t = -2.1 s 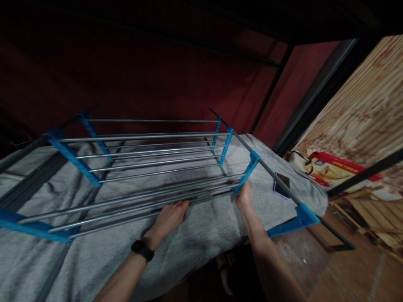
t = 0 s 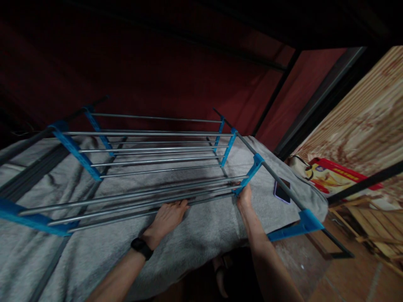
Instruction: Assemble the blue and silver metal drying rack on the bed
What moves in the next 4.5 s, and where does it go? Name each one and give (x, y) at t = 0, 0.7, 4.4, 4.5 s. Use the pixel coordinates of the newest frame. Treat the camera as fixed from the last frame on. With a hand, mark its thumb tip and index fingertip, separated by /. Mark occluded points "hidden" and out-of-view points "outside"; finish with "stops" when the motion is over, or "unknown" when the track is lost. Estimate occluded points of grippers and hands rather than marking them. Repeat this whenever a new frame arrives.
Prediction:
blue and silver drying rack: (174, 168) (175, 167) (146, 190) (146, 190)
left hand: (186, 208)/(185, 208) (187, 206)/(186, 207) (134, 281)/(135, 282) outside

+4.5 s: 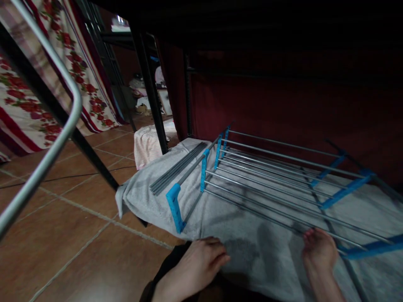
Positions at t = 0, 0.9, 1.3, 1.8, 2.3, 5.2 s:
left hand: (228, 257)/(225, 266) (199, 197)/(201, 195) stops

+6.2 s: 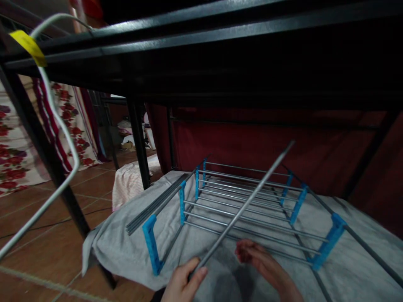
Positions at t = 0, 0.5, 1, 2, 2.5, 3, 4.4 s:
silver metal rod: (244, 207) (259, 220) (246, 218) (230, 206) (239, 209) (241, 209) (249, 209)
left hand: (212, 265)/(203, 283) (215, 227)/(213, 229) (209, 209)/(213, 209) (230, 208)/(230, 205) (239, 211)/(240, 208) (239, 212)/(242, 209) (241, 211)/(245, 207)
right hand: (247, 249)/(240, 247) (284, 231)/(277, 222) (298, 223)/(291, 220) (284, 204)/(284, 206) (296, 209)/(296, 210) (299, 210)/(299, 212) (271, 213)/(269, 213)

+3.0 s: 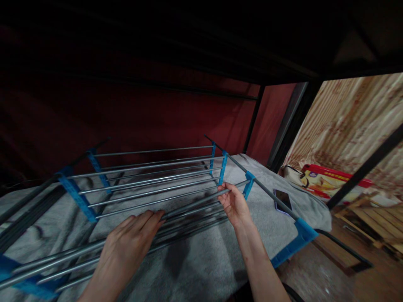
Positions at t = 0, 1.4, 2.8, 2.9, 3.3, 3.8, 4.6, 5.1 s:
silver metal rod: (162, 217) (174, 209) (167, 214) (174, 209) (163, 218) (169, 213) (174, 212) (169, 214)
left hand: (158, 225)/(164, 215) (162, 220)/(167, 210) (111, 243)/(124, 218) (98, 248)/(109, 224) (28, 281)/(25, 284) outside (3, 238)/outside outside/(3, 226)
right hand: (224, 184)/(225, 185) (200, 202)/(199, 200) (200, 205)/(202, 203) (200, 205)/(201, 203) (200, 206)/(200, 202) (201, 203)/(201, 202) (199, 203)/(199, 201) (184, 214)/(182, 215)

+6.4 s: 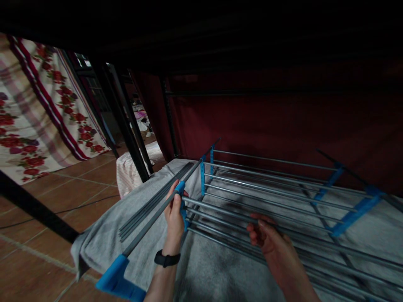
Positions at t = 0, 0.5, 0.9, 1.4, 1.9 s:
silver metal rod: (268, 225) (267, 227) (266, 229) (271, 229) (274, 234)
left hand: (178, 194)/(178, 184) (180, 197)/(177, 186) (180, 196)/(182, 194) (181, 195)/(180, 187) (183, 188)/(182, 180)
right hand: (259, 221)/(252, 218) (260, 221)/(253, 218) (252, 227)/(240, 225) (254, 233)/(246, 217) (265, 232)/(248, 221)

